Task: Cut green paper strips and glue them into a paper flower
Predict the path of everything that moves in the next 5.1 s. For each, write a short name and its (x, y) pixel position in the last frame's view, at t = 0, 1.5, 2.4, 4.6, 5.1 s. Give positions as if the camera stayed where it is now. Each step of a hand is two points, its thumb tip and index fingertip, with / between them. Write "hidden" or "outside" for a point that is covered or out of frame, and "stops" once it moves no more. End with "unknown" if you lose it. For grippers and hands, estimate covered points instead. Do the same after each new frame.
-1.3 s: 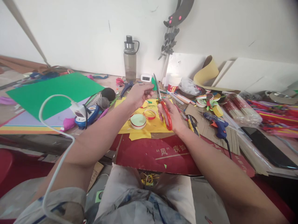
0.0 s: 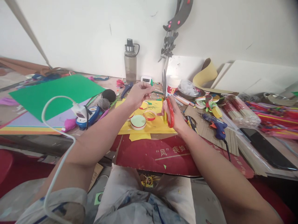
red and yellow scissors: (168, 101) (161, 105) (161, 106) (167, 110) (168, 113)
small green paper leaf: (151, 83) (154, 88) (154, 88) (156, 84) (157, 90)
left hand: (158, 88)/(150, 88) (157, 85)/(152, 93) (161, 86)/(153, 93) (157, 88)/(154, 93) (158, 97)/(155, 99)
right hand: (159, 101)/(159, 99) (154, 106)/(155, 106) (153, 106)/(155, 107) (159, 107)/(164, 111) (167, 109)/(169, 109)

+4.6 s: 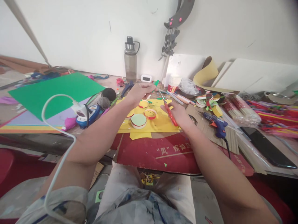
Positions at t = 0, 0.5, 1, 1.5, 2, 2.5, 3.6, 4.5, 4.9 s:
red and yellow scissors: (168, 108) (170, 112) (173, 111) (169, 99) (169, 102) (169, 105) hidden hidden (172, 111)
small green paper leaf: (156, 83) (158, 89) (158, 87) (153, 87) stops
left hand: (157, 87)/(154, 92) (159, 96)/(155, 98) (157, 93)/(155, 94) (153, 84)/(148, 87) (153, 84)/(149, 86) (153, 84)/(150, 86) (154, 83)/(150, 86) (154, 84)/(151, 87) (151, 88)/(148, 89)
right hand: (160, 106)/(165, 110) (167, 108)/(169, 108) (170, 115)/(173, 110) (165, 107)/(162, 98) unknown

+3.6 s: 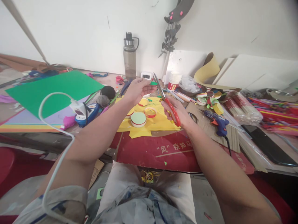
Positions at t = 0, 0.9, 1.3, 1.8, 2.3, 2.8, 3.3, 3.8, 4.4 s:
red and yellow scissors: (166, 101) (167, 101) (170, 110) (173, 110) stops
small green paper leaf: (154, 83) (154, 84) (153, 83) (155, 82) (165, 92) (156, 95) (156, 97) (157, 100) (161, 98)
yellow paper disc with green tip: (143, 102) (143, 102) (143, 102) (143, 102) (143, 102) (143, 103) (149, 95) (150, 98) (153, 95)
left hand: (154, 80)/(150, 83) (154, 82)/(151, 84) (151, 86)/(148, 87) (154, 89)/(152, 87) (164, 98)/(159, 98) (140, 102)/(136, 102) (143, 96)/(143, 97) (148, 96)/(146, 92) (150, 96)/(150, 93)
right hand: (156, 101)/(162, 104) (155, 100)/(163, 105) (166, 110)/(169, 110) (165, 108)/(170, 108) (162, 93)/(165, 99) (153, 98)/(155, 98) (155, 101)/(157, 99) (156, 102)/(159, 101) (160, 102)/(160, 95)

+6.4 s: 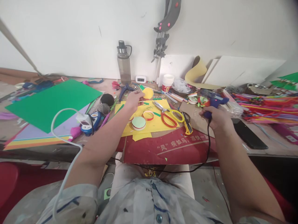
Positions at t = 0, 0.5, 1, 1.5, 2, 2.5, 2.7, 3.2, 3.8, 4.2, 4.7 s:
blue hot glue gun: (214, 103) (168, 102) stops
right hand: (201, 107)/(206, 106) (163, 109)/(164, 108) (163, 110)/(163, 105) (163, 110)/(164, 107) (163, 111)/(165, 110) (163, 111)/(165, 110) (162, 112)/(164, 110) (163, 111)/(165, 109) (163, 110)/(165, 105) stops

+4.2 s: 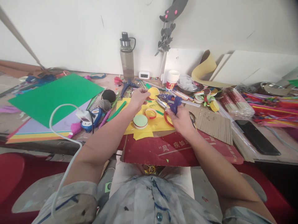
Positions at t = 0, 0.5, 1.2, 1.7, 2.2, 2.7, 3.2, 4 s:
small green paper leaf: (160, 113) (160, 113) (160, 113) (160, 113) (160, 113) (162, 107) (164, 102) (166, 92)
blue hot glue gun: (172, 101) (172, 101) (180, 99) (214, 109) (209, 112) (211, 114) stops
right hand: (167, 109)/(169, 104) (168, 110)/(170, 104) (173, 105)/(174, 103) (209, 112)/(212, 114) (206, 107)/(207, 108) (160, 113)/(158, 111) (163, 104)/(163, 103) (165, 93)/(169, 94)

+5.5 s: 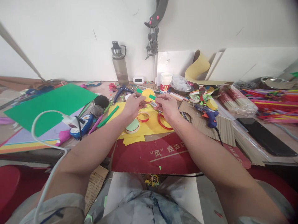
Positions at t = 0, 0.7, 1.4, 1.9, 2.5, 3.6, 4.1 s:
small green paper leaf: (152, 97) (153, 97) (150, 96) (152, 98) (147, 104) stops
right hand: (153, 99)/(158, 98) (155, 100)/(158, 99) (152, 97)/(156, 99) (151, 95)/(155, 100) (148, 103)/(151, 106) (145, 106)/(152, 109) (145, 106)/(153, 110)

